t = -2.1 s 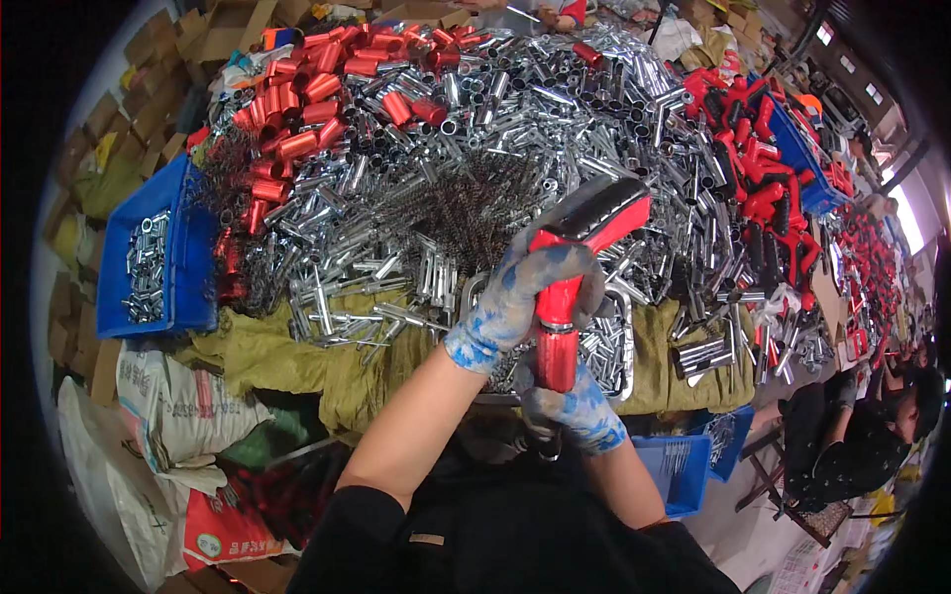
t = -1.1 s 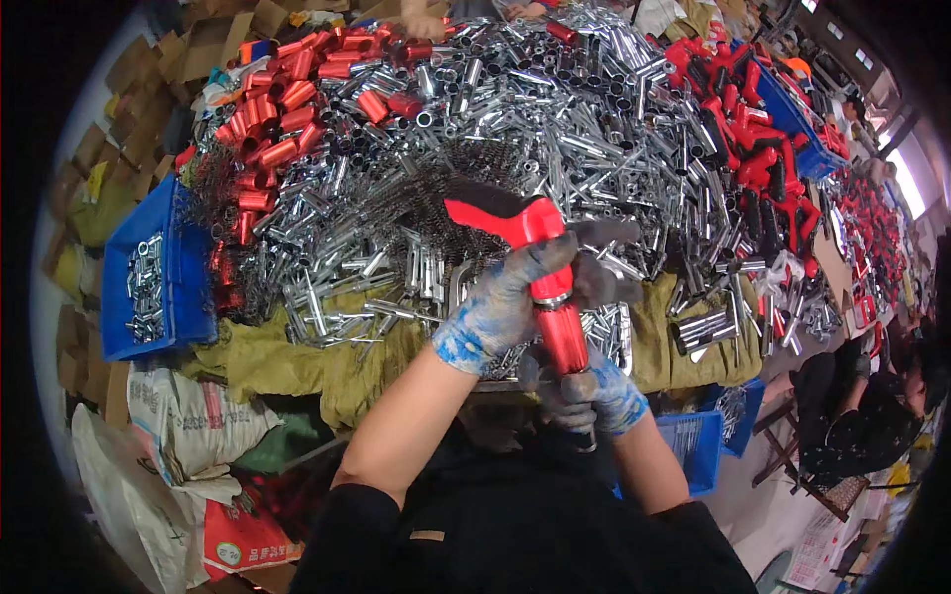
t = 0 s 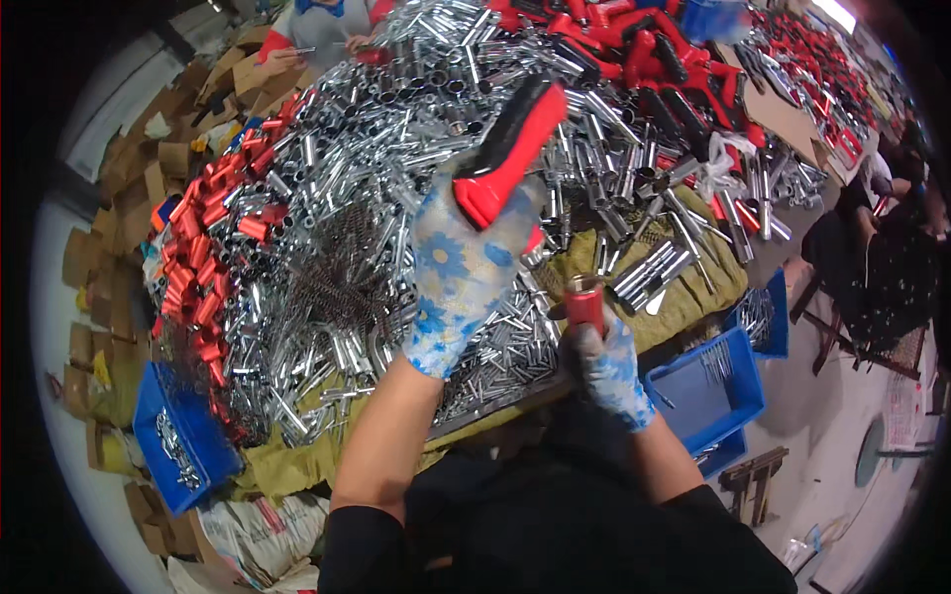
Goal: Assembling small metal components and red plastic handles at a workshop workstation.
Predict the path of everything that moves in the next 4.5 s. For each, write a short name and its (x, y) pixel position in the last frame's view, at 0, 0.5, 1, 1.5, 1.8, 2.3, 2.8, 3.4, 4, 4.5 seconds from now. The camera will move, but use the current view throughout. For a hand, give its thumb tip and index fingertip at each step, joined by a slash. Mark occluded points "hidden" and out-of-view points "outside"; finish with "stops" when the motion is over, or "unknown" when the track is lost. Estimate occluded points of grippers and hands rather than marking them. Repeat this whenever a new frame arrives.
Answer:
red and black plastic handle: (505, 163) (540, 194) (523, 202) (545, 209) (541, 223) (551, 248) stops
red and black plastic handle: hidden hidden hidden hidden hidden (687, 111) (687, 111) (673, 110) (407, 264) (339, 344)
red metal sleeve: (584, 309) (621, 292) (628, 301) (621, 312) (633, 312) (600, 312) (632, 298) (632, 297) (518, 366) (462, 406)
long steel shaft assembly: hidden (616, 365) (617, 373) (609, 383) (617, 384) (613, 367) (608, 352) (609, 352) hidden hidden
left hand: (534, 188)/(501, 167) (553, 197)/(521, 184) (536, 217)/(504, 186) (557, 230)/(528, 200) (547, 246)/(524, 219) (613, 245)/(600, 243) (653, 135)/(668, 118) (634, 123)/(652, 101) (435, 252)/(419, 194) (415, 327)/(385, 274)
right hand: (567, 330)/(561, 307) (635, 306)/(590, 312) (646, 311)/(599, 317) (631, 327)/(589, 329) (641, 325)/(598, 327) (595, 329)/(580, 312) (630, 303)/(603, 311) (635, 303)/(603, 310) (503, 394)/(514, 358) (465, 425)/(470, 432)

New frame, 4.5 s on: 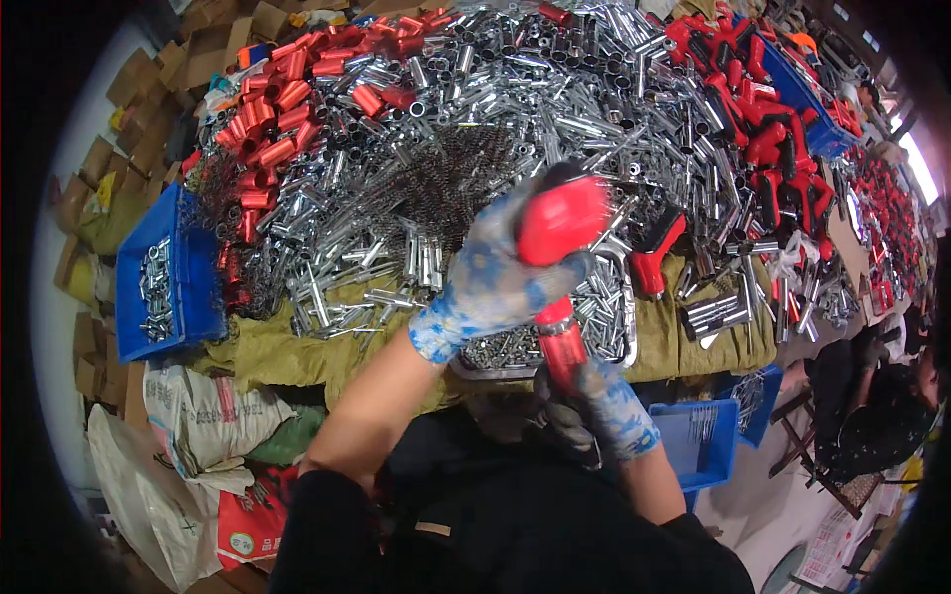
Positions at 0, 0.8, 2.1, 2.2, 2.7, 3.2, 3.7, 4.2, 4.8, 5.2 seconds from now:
red and black plastic handle: (562, 230) (557, 195) (580, 231) (585, 238) (484, 279) (443, 236) (497, 192) (458, 139) (566, 192) (566, 192)
red metal sleeve: (563, 353) (544, 337) (555, 389) (556, 402) (528, 435) (543, 330) (555, 308) (528, 220) (508, 297) hidden
long steel shaft assembly: hidden hidden hidden hidden hidden hidden (574, 384) (587, 313) (591, 316) (602, 326)
chrome outer tube: hidden hidden hidden hidden hidden hidden (568, 364) (582, 305) (586, 312) (600, 325)
left hand: (578, 258)/(570, 197) (543, 191)/(567, 187) (576, 303)/(649, 256) (592, 322)/(648, 268) (542, 388)/(599, 338) (543, 248)/(530, 233) (576, 206)/(583, 212) (531, 143)/(526, 167) (521, 248)/(520, 233) (566, 283)/(572, 275)
right hand: (572, 371)/(547, 384) (511, 382)/(517, 364) (585, 401)/(546, 420) (573, 420)/(537, 424) (518, 471)/(511, 462) (530, 364)/(528, 344) (524, 359)/(532, 331) (577, 340)/(592, 327) (599, 348)/(611, 323) (626, 357)/(629, 331)

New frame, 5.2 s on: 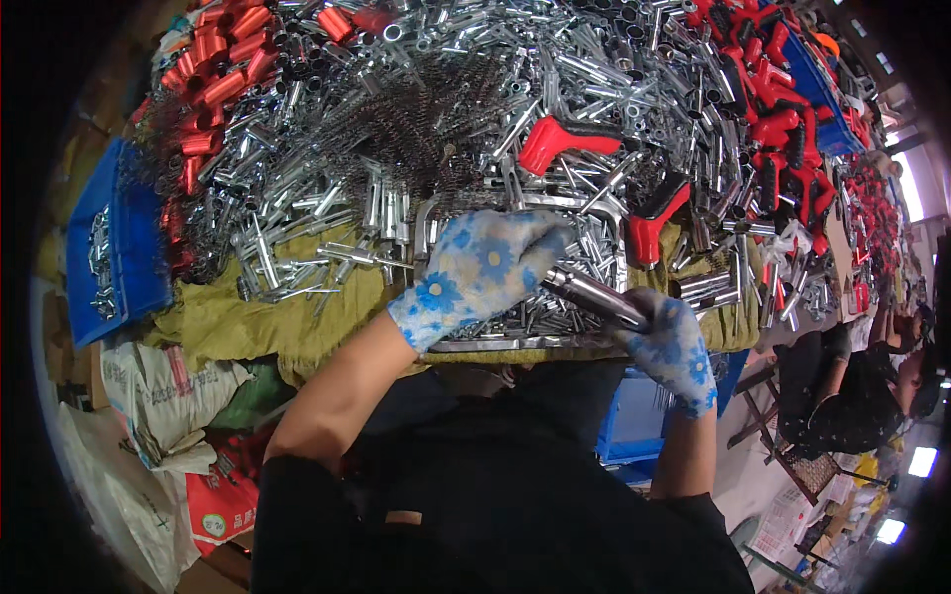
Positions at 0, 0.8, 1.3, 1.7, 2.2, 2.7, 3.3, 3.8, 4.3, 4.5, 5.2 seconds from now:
long steel shaft assembly: (597, 300) (585, 292) (607, 286) (565, 295) (552, 284) stops
chrome outer tube: (591, 296) (590, 293) (588, 275) (482, 223) (551, 250) (585, 303) hidden hidden hidden hidden hidden
bunch of chrome tubes: (707, 291) (707, 291) (707, 291) (707, 291) (695, 292) (695, 275) (591, 451) (587, 353) hidden hidden hidden
left hand: (560, 246)/(565, 236) (542, 238)/(542, 247) (548, 245)/(559, 197) (436, 176)/(448, 143) (534, 176)/(537, 137) (583, 234)/(588, 198) (638, 412)/(634, 398) (555, 365)/(565, 346) (498, 372)/(505, 357) (498, 382)/(505, 366) (595, 399)/(606, 381)
right hand: (615, 332)/(620, 303) (607, 320)/(632, 297) (662, 277)/(647, 297) (612, 288)/(618, 286) (702, 303)/(711, 265) (710, 290)/(715, 261) (600, 455)/(583, 426) (594, 344)/(595, 334) (588, 291)/(595, 296) (580, 299)/(589, 303) (616, 374)/(619, 365)

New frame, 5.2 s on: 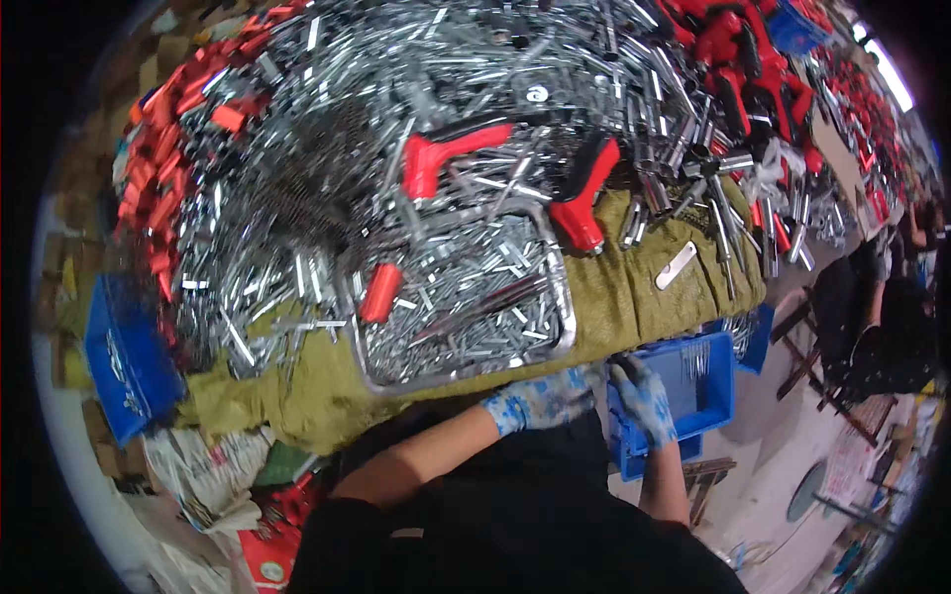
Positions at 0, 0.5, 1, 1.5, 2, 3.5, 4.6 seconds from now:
long steel shaft assembly: (483, 309) (483, 309) (454, 302) (382, 328) (405, 358) (438, 327) (442, 366)
left hand: (585, 402)/(595, 380) (420, 358)/(416, 333) (409, 336)/(409, 308) (383, 377)/(383, 352) (393, 380)/(410, 378) (409, 366)/(414, 361) (403, 390)/(394, 353)
right hand: (613, 366)/(617, 355) (527, 310)/(505, 277) (509, 342)/(509, 319) (473, 310)/(460, 302) (450, 303)/(435, 312) (509, 308)/(519, 264) (492, 308)/(489, 323)

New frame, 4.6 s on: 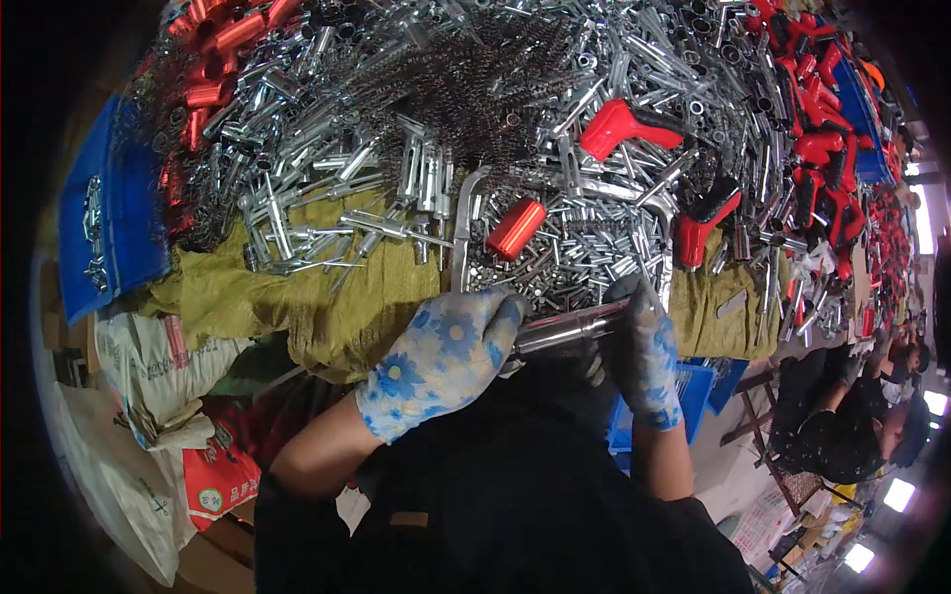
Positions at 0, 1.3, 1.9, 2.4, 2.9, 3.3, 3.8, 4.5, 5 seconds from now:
long steel shaft assembly: (562, 327) (535, 320) (501, 277) (531, 287) (547, 284) (613, 313) (626, 317) (592, 323) (623, 317)
left hand: (520, 341)/(526, 299) (537, 354)/(532, 319) (501, 306)/(497, 282) (517, 326)/(508, 276) (533, 324)/(523, 275) (603, 357)/(589, 314) (532, 294)/(544, 277) (579, 326)/(567, 307) (536, 293)/(550, 275)
right hand: (640, 289)/(612, 299) (594, 285)/(572, 280) (591, 262)/(591, 250) (564, 315)/(563, 318) (565, 294)/(567, 298) (629, 311)/(602, 298) (674, 299)/(635, 278) (623, 323)/(584, 282) (646, 300)/(617, 274)

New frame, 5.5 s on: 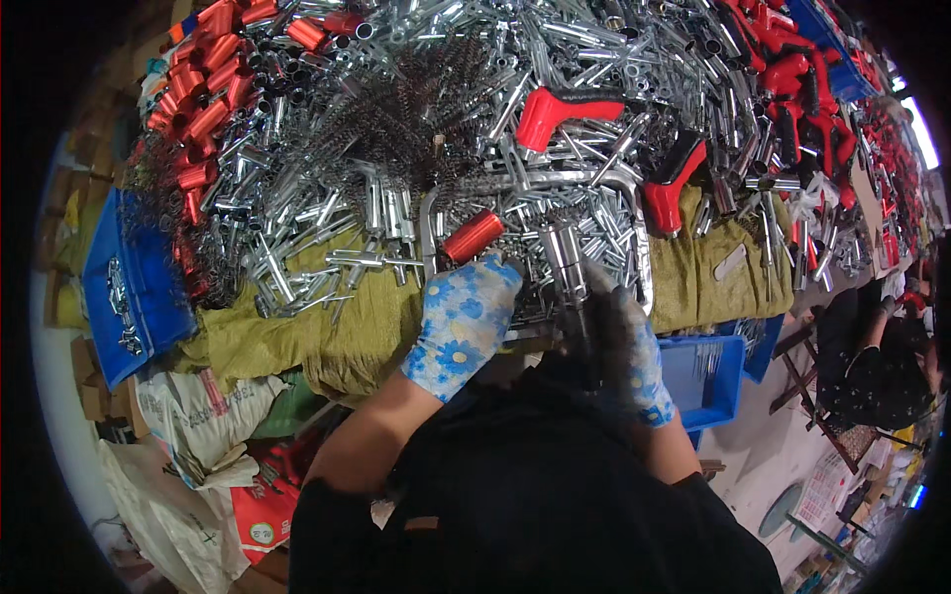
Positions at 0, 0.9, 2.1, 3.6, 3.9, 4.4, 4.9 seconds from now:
red metal sleeve: (473, 236) (473, 236) (473, 236) (508, 293) (559, 315) (644, 266) (630, 273)
long steel shaft assembly: (572, 294) (568, 328) (617, 306) (561, 327) (595, 335) (644, 345) hidden
left hand: (497, 295)/(506, 279) (542, 328)/(528, 301) (583, 334)/(556, 311) (496, 265)/(507, 260) (552, 312)/(561, 282) (576, 206)/(593, 167) (603, 193)/(601, 194)
right hand: (623, 283)/(574, 265) (588, 292)/(533, 288) (642, 291)/(592, 274) (578, 332)/(556, 336) (577, 357)/(536, 341) (644, 277)/(621, 280) (621, 290)/(616, 264)

